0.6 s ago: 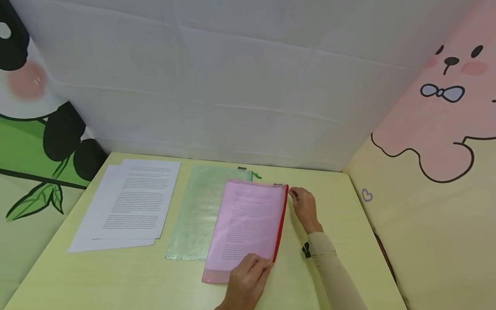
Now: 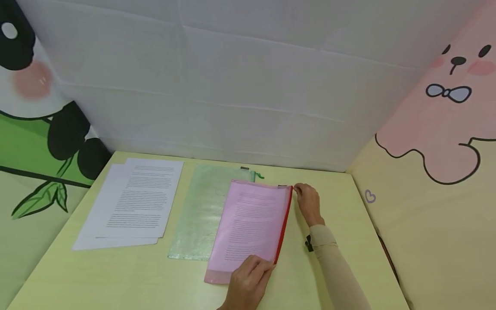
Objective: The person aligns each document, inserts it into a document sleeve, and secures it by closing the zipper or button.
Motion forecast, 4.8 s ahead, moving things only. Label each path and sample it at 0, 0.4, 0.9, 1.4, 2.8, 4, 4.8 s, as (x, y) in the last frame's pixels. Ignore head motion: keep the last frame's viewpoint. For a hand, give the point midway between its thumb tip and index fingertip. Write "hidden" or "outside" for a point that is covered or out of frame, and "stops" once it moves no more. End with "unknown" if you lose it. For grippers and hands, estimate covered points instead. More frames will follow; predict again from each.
left hand: (267, 265) (267, 265) (266, 263) (267, 262) (279, 280) (228, 231) (215, 227)
right hand: (287, 188) (286, 186) (285, 187) (285, 197) (280, 216) (284, 218) (287, 217)

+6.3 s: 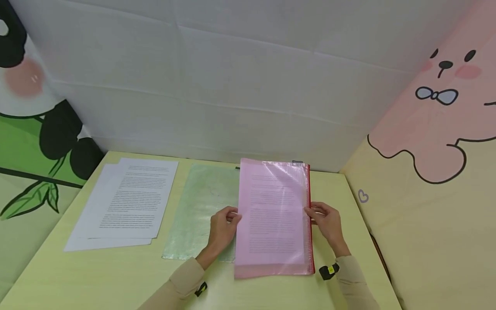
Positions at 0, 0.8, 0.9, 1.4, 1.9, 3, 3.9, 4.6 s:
pink zippered document sleeve with paper inside: (274, 215) (293, 210) (294, 210) (303, 207) (308, 208) (312, 214) stops
left hand: (233, 213) (255, 207) (257, 207) (266, 203) (272, 203) (277, 215) (275, 211) (264, 205)
right hand: (300, 207) (316, 203) (318, 202) (324, 200) (327, 202) (331, 209) (333, 209) (322, 204)

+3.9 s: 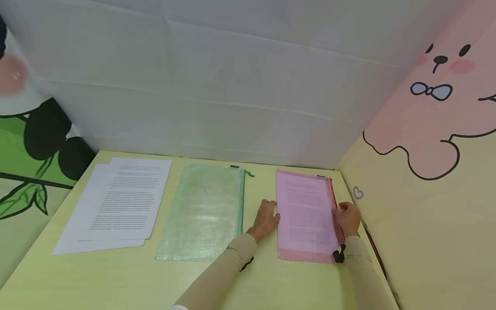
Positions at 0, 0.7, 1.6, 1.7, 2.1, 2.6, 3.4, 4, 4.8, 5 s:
left hand: (270, 209) (259, 203) (245, 206) (243, 205) (234, 207) (220, 211) (189, 211) (169, 210) (164, 213) (165, 217)
right hand: (329, 207) (317, 202) (294, 202) (291, 202) (283, 204) (272, 207) (257, 208) (244, 209) (236, 214) (236, 214)

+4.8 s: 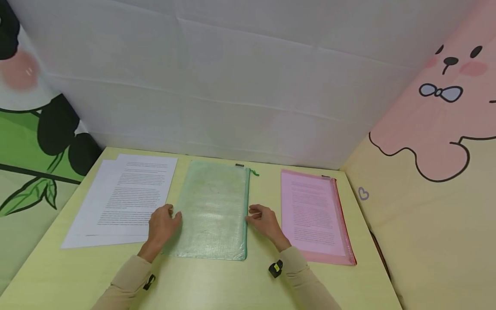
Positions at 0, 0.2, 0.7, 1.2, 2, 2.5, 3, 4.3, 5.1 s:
green zippered document sleeve: (212, 208) (213, 207) (215, 208) (216, 208) (218, 219) (218, 225) (221, 234) (221, 241) (221, 241)
left hand: (170, 210) (171, 214) (171, 214) (173, 215) (174, 209) (175, 210) (178, 217) (177, 225) (178, 225)
right hand: (241, 212) (241, 212) (241, 214) (242, 216) (247, 227) (249, 233) (253, 239) (250, 213) (243, 206)

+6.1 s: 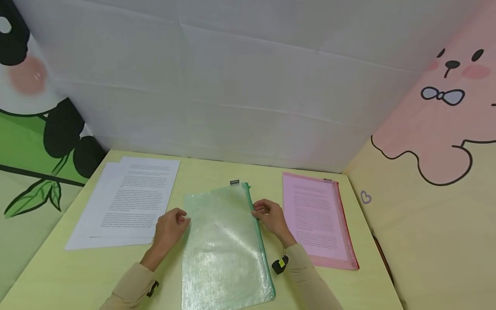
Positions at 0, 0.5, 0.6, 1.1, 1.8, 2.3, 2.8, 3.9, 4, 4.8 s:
left hand: (181, 218) (194, 205) (197, 203) (213, 191) (222, 193) (225, 195) (225, 197) (225, 199) stops
right hand: (246, 209) (245, 211) (245, 212) (243, 213) (242, 211) (241, 211) (238, 198) stops

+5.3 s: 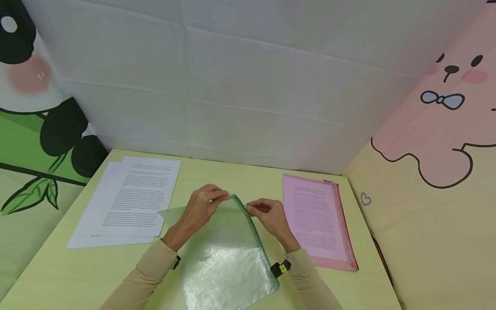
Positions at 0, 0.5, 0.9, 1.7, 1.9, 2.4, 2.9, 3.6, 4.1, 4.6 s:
green zippered document sleeve: (218, 246) (218, 246) (219, 244) (218, 239) (217, 238) (215, 235) (211, 231) (210, 231) (206, 237) (210, 239)
left hand: (222, 198) (217, 197) (216, 196) (202, 187) (200, 185) (191, 181) (183, 178) (183, 177) (193, 185) (200, 190)
right hand: (241, 207) (243, 213) (245, 215) (258, 226) (260, 227) (266, 231) (272, 233) (274, 238) (272, 242) (262, 228)

